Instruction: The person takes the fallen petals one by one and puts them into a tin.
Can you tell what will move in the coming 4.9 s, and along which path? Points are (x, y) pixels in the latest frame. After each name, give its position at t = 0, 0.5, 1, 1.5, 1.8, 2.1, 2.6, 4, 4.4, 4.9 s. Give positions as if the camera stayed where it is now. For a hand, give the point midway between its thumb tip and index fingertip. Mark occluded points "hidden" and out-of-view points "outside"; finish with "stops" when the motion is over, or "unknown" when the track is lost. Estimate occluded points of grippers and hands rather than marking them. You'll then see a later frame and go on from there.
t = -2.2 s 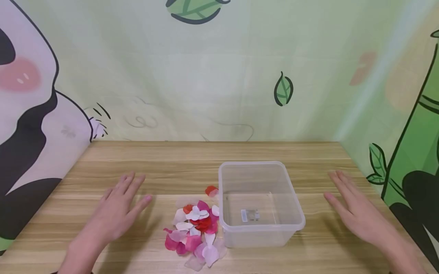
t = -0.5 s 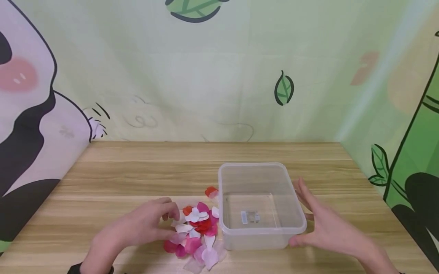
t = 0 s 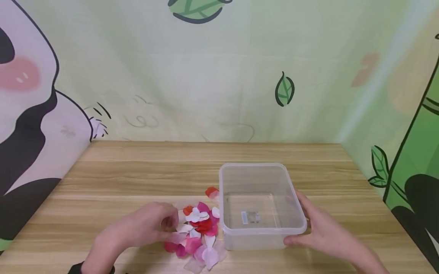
pale pink petal: (181, 218) (181, 219) (180, 223) (181, 211) (185, 200) (192, 191) (208, 187) (231, 216) hidden hidden
left hand: (178, 227) (177, 224) (179, 214) (181, 202) (184, 192) (188, 186) (203, 184) (231, 193) (227, 191) (215, 188)

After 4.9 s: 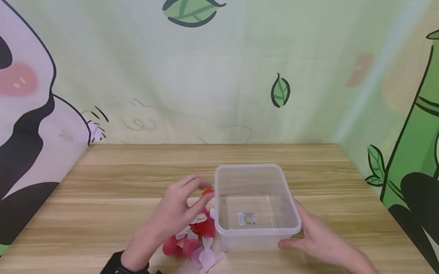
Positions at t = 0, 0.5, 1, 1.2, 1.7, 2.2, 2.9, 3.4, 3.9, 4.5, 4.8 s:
magenta petal: (177, 227) (177, 227) (177, 227) (177, 227) (177, 229) (179, 216) (182, 209) (192, 187) (209, 189) (225, 195) (228, 200)
left hand: (211, 189) (200, 194) (185, 209) (184, 213) (184, 217) (183, 215) (185, 198) (193, 181) (206, 182) (222, 189) (226, 193)

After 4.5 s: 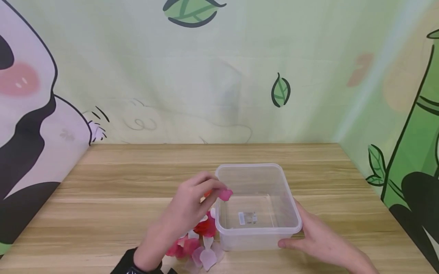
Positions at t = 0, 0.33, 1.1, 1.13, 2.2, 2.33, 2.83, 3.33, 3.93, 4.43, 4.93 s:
magenta petal: (225, 195) (228, 200) (246, 223) stops
deep pink petal: (202, 208) (202, 208) (202, 208) (202, 208) (202, 208) (202, 208) (203, 209) (201, 207) (205, 188) (206, 174) (221, 182)
left hand: (222, 189) (226, 193) (216, 184) (215, 184) (204, 207) (203, 208) (201, 207) (202, 202) (201, 185) (202, 173) (215, 181)

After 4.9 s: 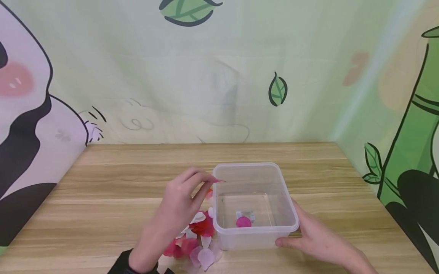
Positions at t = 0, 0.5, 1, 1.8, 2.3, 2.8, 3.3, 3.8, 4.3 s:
deep pink petal: (219, 181) (232, 196) (229, 240) stops
white petal: hidden hidden hidden hidden hidden hidden (185, 226) (183, 220) (182, 213)
left hand: (212, 180) (225, 193) (225, 192) (206, 186) (192, 207) (183, 224) (184, 225) (184, 214) (183, 202)

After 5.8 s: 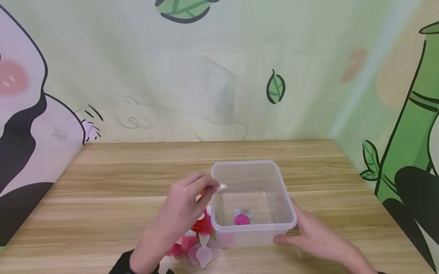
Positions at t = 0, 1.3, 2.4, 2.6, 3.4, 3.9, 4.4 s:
white petal: (222, 187) (228, 223) stops
white petal: (201, 216) (201, 216) (197, 217) (197, 217) (198, 216) (198, 211) (199, 201)
left hand: (216, 186) (199, 190) (193, 218) (194, 218) (196, 213) (193, 208) (193, 203)

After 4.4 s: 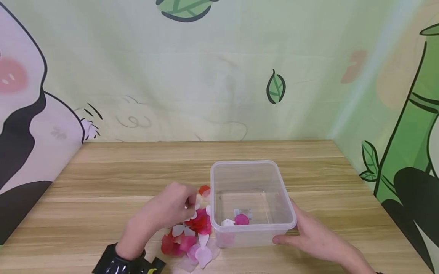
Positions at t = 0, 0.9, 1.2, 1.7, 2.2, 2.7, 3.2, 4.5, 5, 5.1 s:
white petal: (198, 200) (207, 179) (217, 182) (223, 195) (235, 206) stops
white petal: (190, 215) (190, 215) (190, 215) (190, 215) (190, 215) (190, 215) (192, 212) (193, 205) (195, 188) (197, 183)
left hand: (193, 203) (203, 186) (209, 188) (218, 191) (208, 183) (198, 193) (193, 203) (190, 198) (193, 182) (193, 178)

